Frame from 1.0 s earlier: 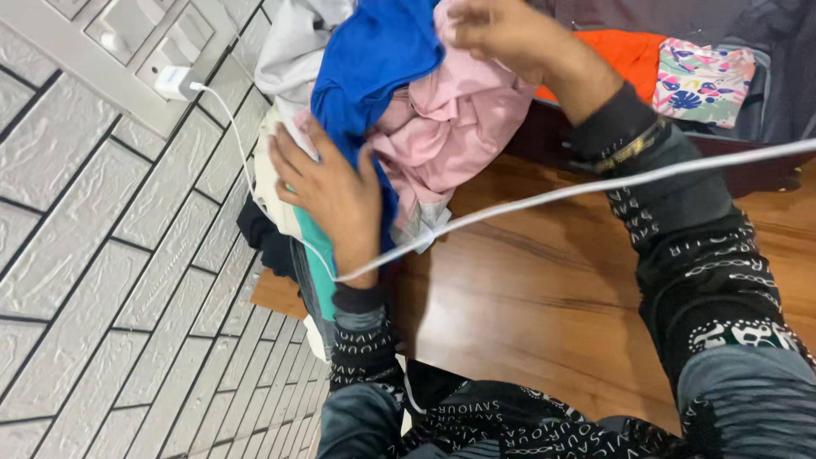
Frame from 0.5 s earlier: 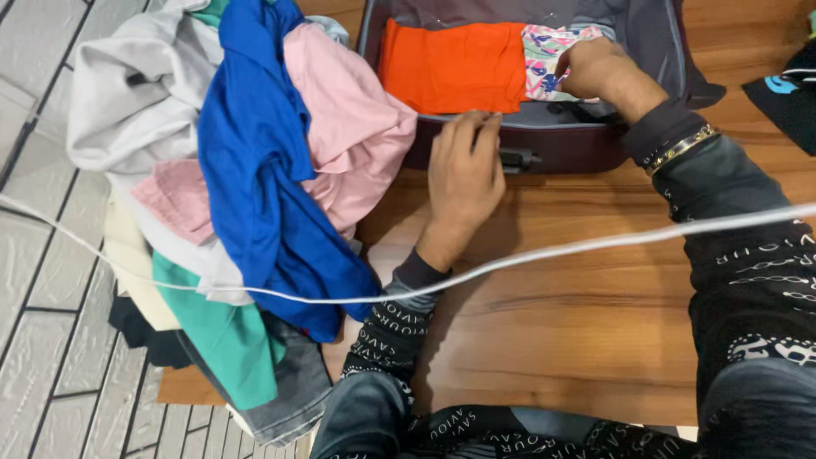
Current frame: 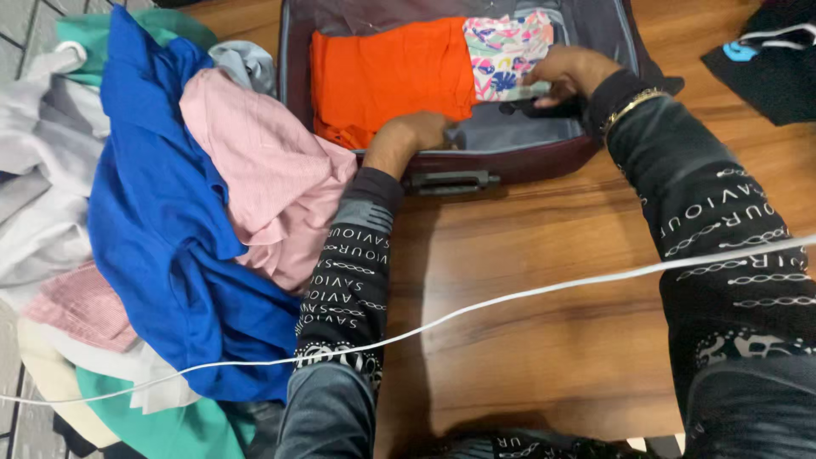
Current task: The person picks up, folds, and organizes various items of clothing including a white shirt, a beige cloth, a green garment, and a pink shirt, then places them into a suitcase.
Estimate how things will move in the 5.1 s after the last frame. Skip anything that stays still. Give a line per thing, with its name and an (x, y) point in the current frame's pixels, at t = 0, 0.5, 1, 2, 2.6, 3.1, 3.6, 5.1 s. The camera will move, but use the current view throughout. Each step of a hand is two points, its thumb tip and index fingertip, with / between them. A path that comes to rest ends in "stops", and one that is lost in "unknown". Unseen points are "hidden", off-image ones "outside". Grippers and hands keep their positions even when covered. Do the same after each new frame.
floral print shirt: (506, 56) (512, 57) (507, 50) (399, 165) outside outside outside (486, 446)
left hand: (459, 128)/(461, 101) (460, 149)/(462, 119) (455, 123)/(442, 74) (340, 136)/(339, 121) (361, 249)/(367, 191) outside/(385, 411) (377, 427)/(403, 387) (535, 440)/(536, 390)
right hand: (521, 86)/(534, 84) (542, 78)/(559, 69) outside/(530, 13) (440, 59)/(463, 51) (427, 335)/(411, 308) (440, 283)/(445, 269) (429, 349)/(400, 284) unknown

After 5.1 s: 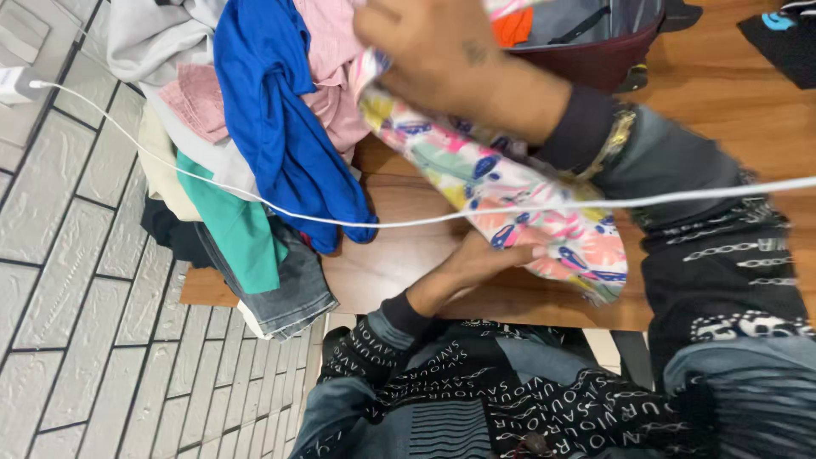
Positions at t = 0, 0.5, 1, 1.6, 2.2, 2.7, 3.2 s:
floral print shirt: (504, 198) (477, 237) (486, 210) (340, 61) outside stops
orange garment: (513, 27) (513, 27) (513, 27) (513, 27) (513, 27) outside hidden
left hand: (537, 252)/(544, 224) (435, 243)/(438, 237) (437, 164)/(426, 153) (252, 21)/outside (450, 88)/(435, 48) (426, 73)/(410, 37) (363, 61)/(322, 22)

